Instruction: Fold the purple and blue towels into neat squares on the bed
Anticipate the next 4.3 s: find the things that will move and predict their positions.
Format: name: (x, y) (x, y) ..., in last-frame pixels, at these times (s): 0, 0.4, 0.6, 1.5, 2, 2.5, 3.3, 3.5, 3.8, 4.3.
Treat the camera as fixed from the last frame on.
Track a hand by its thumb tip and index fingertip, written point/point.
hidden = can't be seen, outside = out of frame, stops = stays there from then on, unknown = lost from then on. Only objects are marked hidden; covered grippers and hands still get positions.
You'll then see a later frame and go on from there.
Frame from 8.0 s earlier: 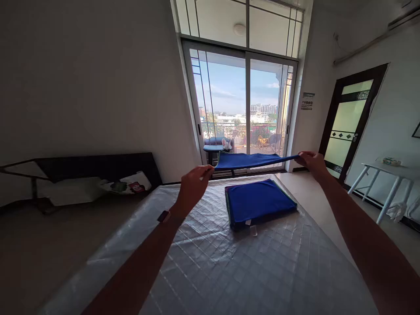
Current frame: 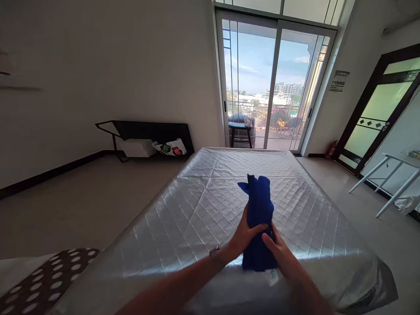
blue towel with white tag: (254, 229) (257, 231) (240, 232) (249, 215) hidden hidden (242, 232) (241, 227) (245, 223) (241, 241)
bunch of rolled blue towels: (264, 214) (276, 227) (270, 220) (182, 198) (215, 167) (225, 156) (229, 159) stops
left hand: (266, 223)/(255, 198) (245, 210)/(256, 205) (235, 206)/(241, 201) (253, 237)/(253, 227) unknown
right hand: (264, 231)/(260, 218) (270, 230)/(266, 234) (269, 228)/(269, 231) (214, 183)/(199, 173) (231, 163)/(226, 157) (241, 166)/(239, 159) (251, 272)/(250, 267) (245, 266)/(247, 264) (249, 258)/(247, 257) (243, 273)/(240, 253)

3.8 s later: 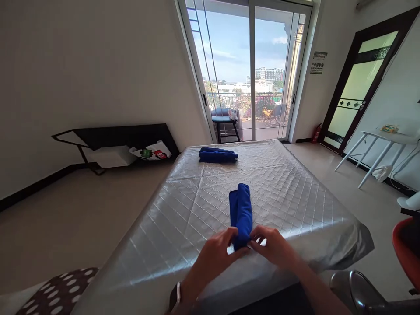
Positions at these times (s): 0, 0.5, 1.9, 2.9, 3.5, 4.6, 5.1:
blue towel with white tag: (241, 214) (240, 228) (247, 258) (238, 255) (235, 256) (194, 269) (211, 267)
left hand: (245, 247)/(237, 240) (237, 252)/(239, 240) (234, 285)/(242, 266) (251, 305)/(255, 303) (246, 301)/(241, 306) unknown
right hand: (250, 243)/(248, 243) (245, 256)/(240, 241) (249, 283)/(242, 264) (249, 276)/(256, 273) (245, 306)/(249, 294) (361, 219)/(353, 208) unknown

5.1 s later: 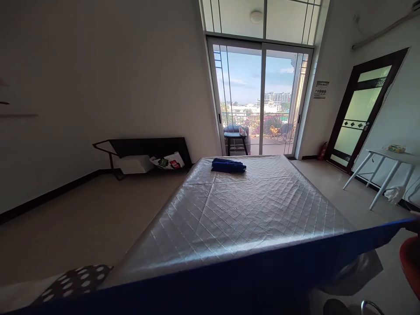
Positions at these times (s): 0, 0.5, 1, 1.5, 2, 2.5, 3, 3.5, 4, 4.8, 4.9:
blue towel with white tag: (220, 255) (235, 255) (237, 172) (244, 199) (243, 212) stops

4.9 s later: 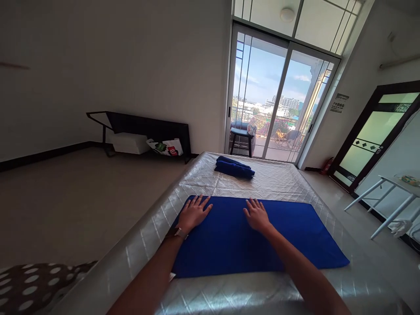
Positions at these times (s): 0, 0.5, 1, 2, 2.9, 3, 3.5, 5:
right hand: (245, 208)/(248, 199) (283, 208)/(286, 201) (301, 207)/(305, 202) unknown

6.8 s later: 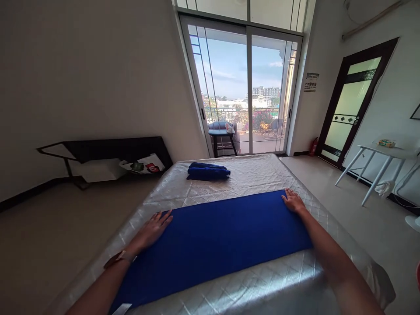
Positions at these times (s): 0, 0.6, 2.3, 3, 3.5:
blue towel with white tag: (224, 242) (224, 242) (224, 240) (193, 246) (181, 252)
left hand: (169, 220)/(170, 211) (160, 242)/(165, 230) (321, 241)/(321, 243) (186, 257)/(190, 247) (106, 300)/(116, 298)
right hand: (282, 195)/(285, 188) (282, 194)/(284, 188) (286, 189)/(285, 190) (210, 180)/(206, 179) (157, 209)/(153, 210)

